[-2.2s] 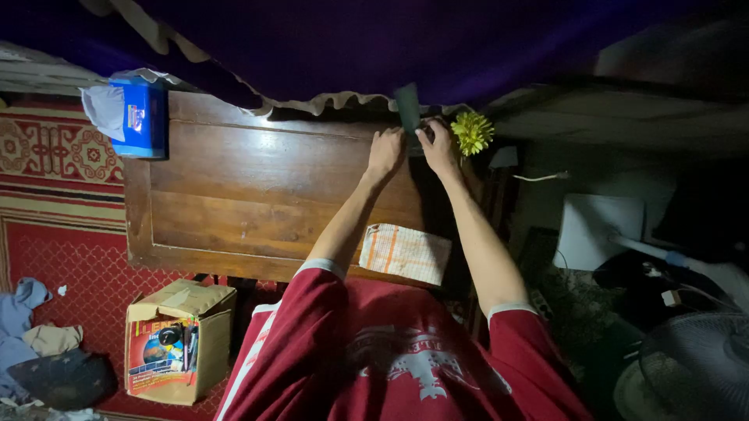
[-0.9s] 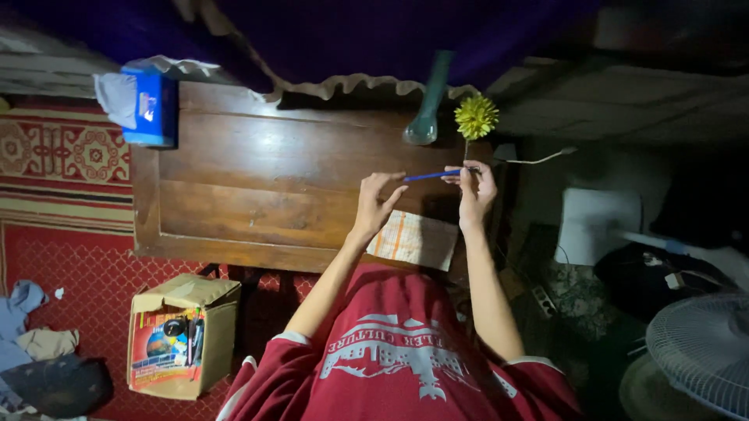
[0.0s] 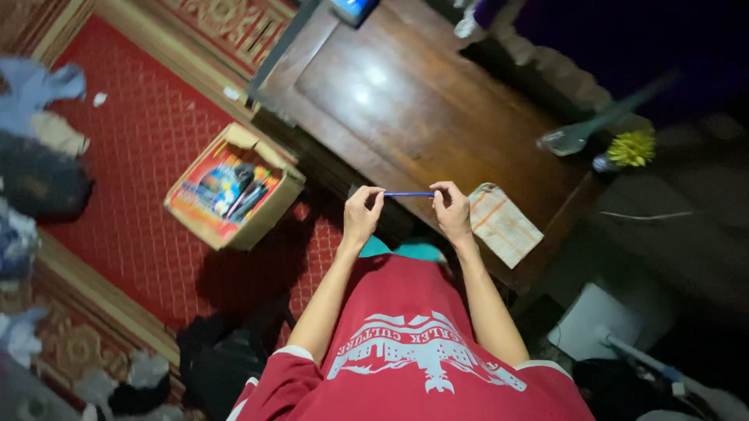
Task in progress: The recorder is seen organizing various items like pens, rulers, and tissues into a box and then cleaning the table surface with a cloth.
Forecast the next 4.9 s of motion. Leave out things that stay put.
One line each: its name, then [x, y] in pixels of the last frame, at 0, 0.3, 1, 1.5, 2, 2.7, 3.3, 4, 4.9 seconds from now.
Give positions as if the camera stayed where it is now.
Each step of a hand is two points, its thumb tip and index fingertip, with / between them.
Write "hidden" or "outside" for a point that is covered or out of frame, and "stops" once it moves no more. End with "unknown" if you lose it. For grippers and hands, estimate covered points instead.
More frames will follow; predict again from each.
blue pen: [408, 194] [362, 206] [263, 182] [235, 199] [241, 206] [258, 202] [260, 204] [265, 206] hidden
small gold trophy with round black base: [245, 174] [245, 174] [245, 174] [245, 174] [245, 174] [245, 174] [259, 172] [270, 174] [269, 159]
left hand: [382, 193]/[381, 190] [336, 209]/[337, 206] [246, 200]/[247, 199] [222, 218]/[221, 217] [222, 230]/[215, 218] [247, 218]/[239, 212] stops
right hand: [435, 191]/[433, 187] [388, 199]/[385, 195] [274, 160]/[272, 158] [246, 179]/[248, 178] [260, 188]/[258, 178] [268, 180]/[266, 175] [270, 178]/[268, 178] [271, 179]/[272, 182] [264, 175]/[266, 175]

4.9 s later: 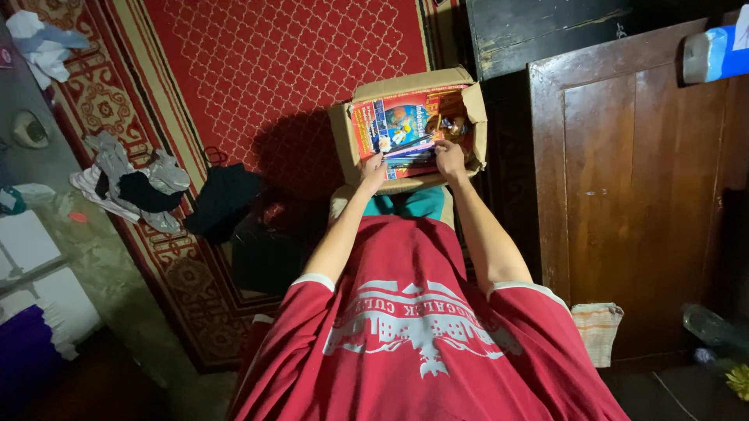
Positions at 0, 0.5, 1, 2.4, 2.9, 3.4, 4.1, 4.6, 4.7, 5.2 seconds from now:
left hand: [386, 161]/[382, 151] [384, 163]/[381, 153] [382, 161]/[379, 153] [380, 158]/[374, 144] [388, 167]/[382, 144] [455, 210]/[466, 170] [555, 302]/[591, 261] [610, 296]/[650, 265] [613, 296]/[650, 267] [660, 325]/[693, 303]
right hand: [438, 145]/[436, 142] [432, 153]/[434, 132] [429, 150]/[425, 133] [438, 157]/[444, 140] [445, 167]/[453, 147] [528, 235]/[567, 221] [604, 352]/[627, 351] [618, 364]/[631, 366] [620, 368]/[628, 367] [687, 393]/[691, 388]

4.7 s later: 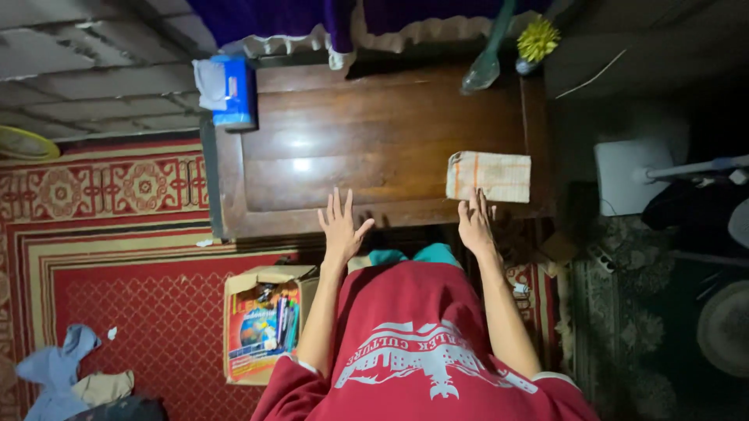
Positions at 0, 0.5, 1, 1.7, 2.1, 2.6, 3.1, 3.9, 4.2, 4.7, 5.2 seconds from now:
teal ruler with printed side: [497, 35] [497, 35] [497, 35] [555, 81] [533, 100] [475, 122] [408, 174] [359, 224] [338, 252] [304, 306] [285, 324]
left hand: [373, 220]/[348, 190] [425, 162]/[402, 138] [464, 98]/[459, 63] [468, 87]/[464, 67] [469, 112]/[466, 108] [423, 162]/[422, 159] [366, 231]/[365, 228] [334, 290]/[321, 292] [327, 324]/[319, 327] [295, 383]/[287, 384] [278, 387]/[269, 390]
right hand: [463, 203]/[474, 186] [509, 131]/[516, 116] [504, 69]/[507, 53] [527, 61]/[529, 61] [503, 103]/[504, 104] [491, 111]/[491, 119] [467, 110]/[445, 130] [376, 173]/[369, 169] [343, 205]/[335, 200] [304, 275]/[293, 259] [278, 302]/[273, 284]

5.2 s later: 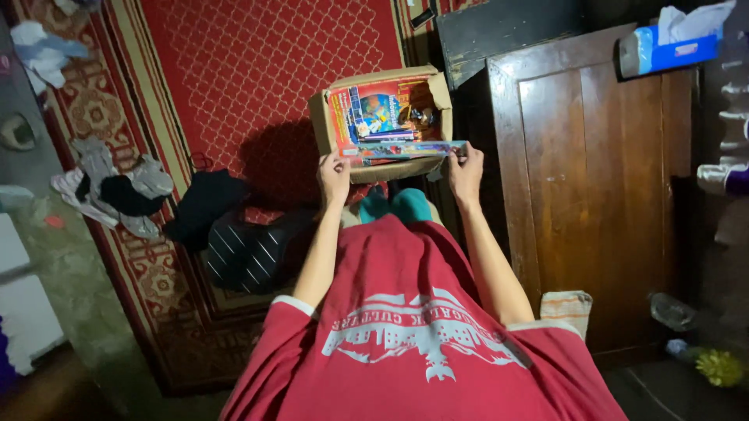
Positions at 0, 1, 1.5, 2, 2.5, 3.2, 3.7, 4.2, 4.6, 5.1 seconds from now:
teal ruler with printed side: [404, 150] [386, 139] [384, 140] [390, 147] stops
left hand: [347, 159]/[339, 149] [347, 147]/[344, 135] [365, 163]/[356, 153] [366, 163]/[357, 141] [374, 181]/[370, 147] [436, 224]/[449, 196] [511, 275]/[528, 250] [569, 283]/[588, 265] [613, 293]/[634, 277] [626, 317]/[639, 299]
right hand: [451, 151]/[466, 140] [429, 152]/[433, 155] [414, 169]/[414, 163] [417, 164]/[425, 142] [441, 187]/[466, 160] [504, 276]/[535, 274] [562, 343]/[584, 340] [583, 366]/[588, 361] [595, 360]/[599, 359] [597, 336]/[599, 339]

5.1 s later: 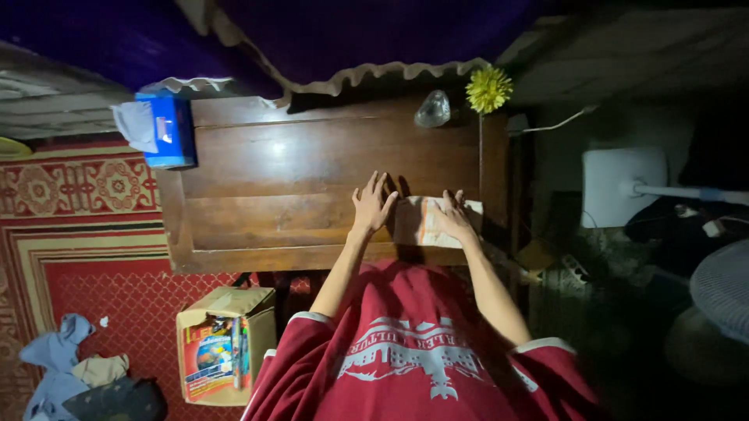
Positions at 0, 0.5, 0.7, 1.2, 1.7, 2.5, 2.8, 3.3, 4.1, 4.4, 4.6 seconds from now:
heart-shaped glass holder: [433, 110] [433, 110] [428, 114] [421, 146] [415, 168] [378, 209] [340, 247] [301, 309] [239, 343] [228, 352] [229, 350]
left hand: [395, 195]/[383, 173] [407, 150]/[402, 123] [413, 144]/[411, 117] [406, 148]/[406, 135] [403, 174]/[400, 158] [361, 216]/[352, 207] [326, 260]/[316, 253] [292, 328]/[284, 323] [235, 365]/[230, 365] [222, 371]/[220, 369] [220, 368]/[221, 366]
right hand: [433, 203]/[449, 188] [450, 136]/[453, 119] [442, 133]/[441, 120] [432, 150]/[437, 139] [427, 173]/[431, 159] [390, 209]/[394, 190] [348, 248]/[351, 226] [300, 314]/[295, 295] [219, 358]/[218, 347] [198, 372]/[199, 363] [201, 367]/[204, 358]

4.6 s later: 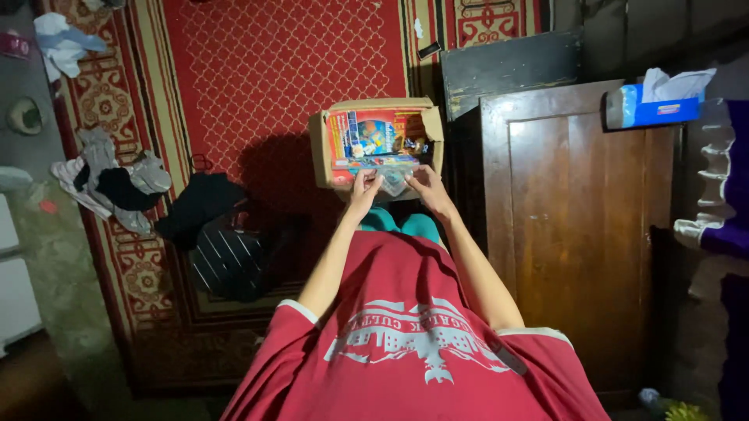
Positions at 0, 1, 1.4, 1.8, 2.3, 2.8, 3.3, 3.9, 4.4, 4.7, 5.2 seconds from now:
heart-shaped glass holder: [394, 179] [388, 149] stops
yellow flower in small pot: [679, 412] [679, 412] [679, 412] [679, 412] [679, 412] [679, 412] [679, 412] [682, 408] [674, 400] [664, 389] [626, 370]
left hand: [381, 177]/[377, 172] [384, 174]/[382, 152] [421, 211]/[427, 181] [456, 266]/[476, 239] [515, 289]/[548, 279] [563, 332]/[595, 329] [619, 377]/[648, 374] [646, 383]/[678, 388] [648, 391]/[666, 393] [635, 381]/[648, 379] [596, 368]/[611, 363]
right hand: [406, 176]/[408, 172] [424, 176]/[430, 165] [460, 230]/[491, 214] [494, 298]/[528, 297] [531, 332]/[559, 344] [546, 371]/[559, 387] [602, 409]/[610, 418] [624, 397]/[640, 400] [618, 386]/[637, 384] [610, 380]/[630, 375] [581, 367]/[595, 355]

